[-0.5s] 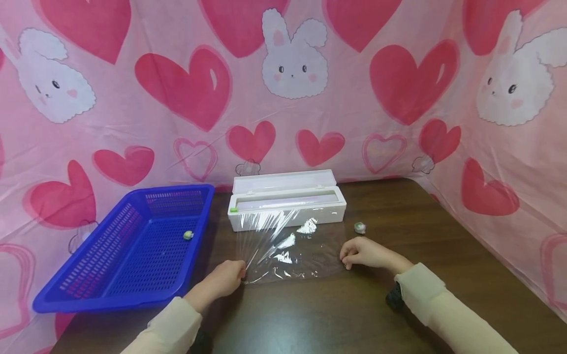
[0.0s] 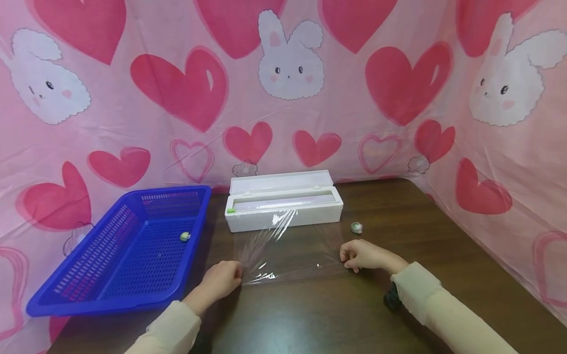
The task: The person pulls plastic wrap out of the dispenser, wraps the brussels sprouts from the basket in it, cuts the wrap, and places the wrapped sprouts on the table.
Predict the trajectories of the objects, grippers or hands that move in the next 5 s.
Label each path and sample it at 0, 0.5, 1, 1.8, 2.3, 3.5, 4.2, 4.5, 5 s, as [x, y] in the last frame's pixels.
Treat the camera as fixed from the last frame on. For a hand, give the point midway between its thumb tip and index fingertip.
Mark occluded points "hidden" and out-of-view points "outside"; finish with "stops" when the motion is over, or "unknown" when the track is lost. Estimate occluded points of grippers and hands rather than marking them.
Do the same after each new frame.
left hand: [238, 283] [238, 273] [236, 270] [229, 231] [191, 189] [173, 197] [183, 228] [182, 233] [179, 244]

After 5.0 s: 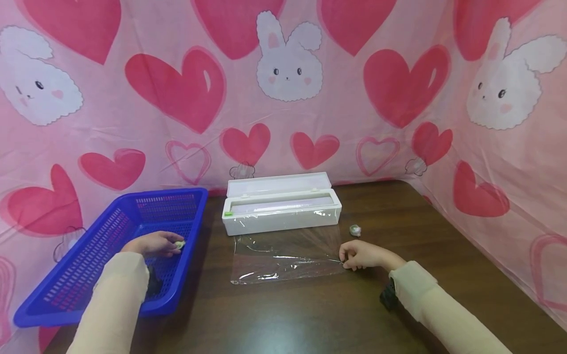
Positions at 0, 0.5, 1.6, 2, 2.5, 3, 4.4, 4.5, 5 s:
green brussels sprout: [179, 244] [178, 230] [190, 197] [209, 193] [232, 196] [262, 216] [293, 260] stops
left hand: [175, 248] [174, 234] [186, 199] [206, 194] [231, 197] [261, 217] [295, 264] [295, 264] [277, 262]

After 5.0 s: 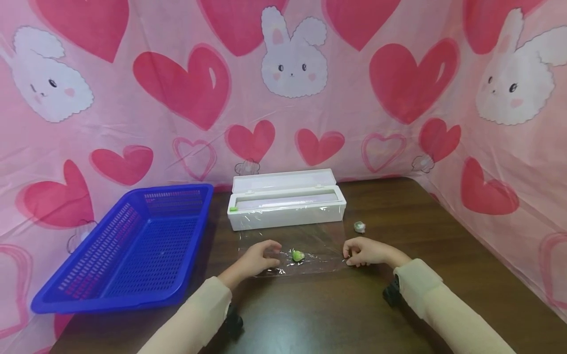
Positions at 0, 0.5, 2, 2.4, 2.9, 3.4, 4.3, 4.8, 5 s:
left hand: [280, 258] [258, 264] [236, 279] [237, 269] [237, 259] [238, 257] [244, 257] [246, 258] [247, 254]
right hand: [349, 263] [350, 263] [352, 270] [352, 261] [349, 249] [346, 249] [342, 249] [340, 249] [339, 245]

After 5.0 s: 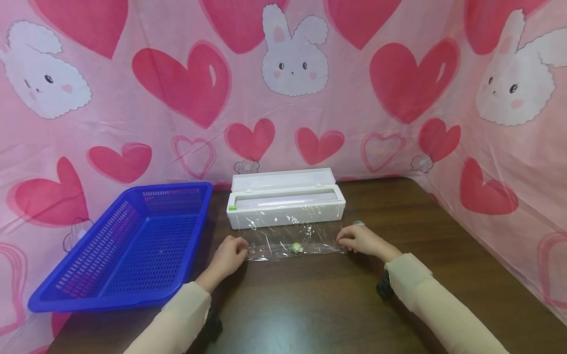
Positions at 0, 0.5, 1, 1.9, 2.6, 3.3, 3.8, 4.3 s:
green brussels sprout: [297, 248] [297, 248] [296, 248] [295, 242] [295, 238] stops
left hand: [246, 253] [277, 253] [291, 254] [290, 245] [293, 239] [288, 243] stops
right hand: [339, 244] [319, 242] [303, 249] [299, 243] [301, 238] stops

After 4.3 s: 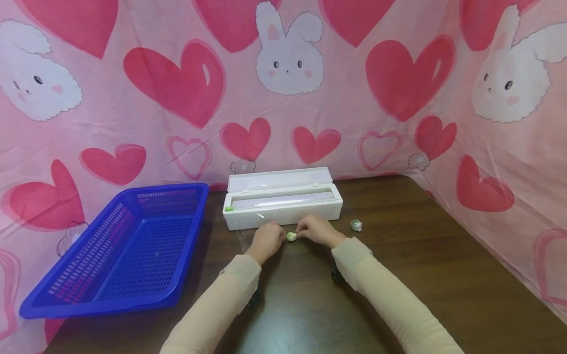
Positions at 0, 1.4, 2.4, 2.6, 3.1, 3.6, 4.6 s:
clear plastic wrap sheet: [290, 231] [265, 232] stops
left hand: [281, 241] [266, 220] [228, 210] stops
right hand: [297, 237] [289, 220] [256, 209] [249, 209] [238, 204] [232, 206] [232, 209]

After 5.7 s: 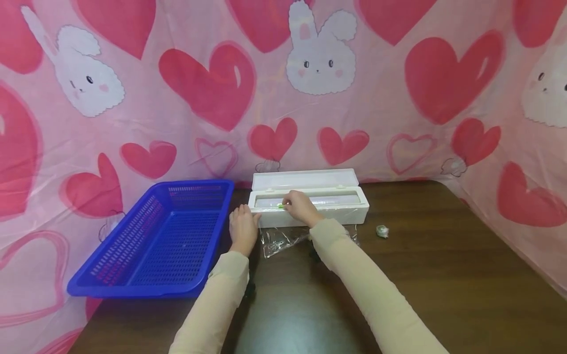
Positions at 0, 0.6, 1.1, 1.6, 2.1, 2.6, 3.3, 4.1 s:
clear plastic wrap sheet: [293, 238] [293, 238] [293, 238] [293, 238] [293, 238] [293, 238] [318, 234] [315, 234]
green slide cutter tab: [282, 206] [332, 203] [338, 203] [358, 203] [362, 202] stops
right hand: [283, 207] [332, 205] [340, 205] [361, 203] [367, 202] [359, 201] [358, 208] [357, 207]

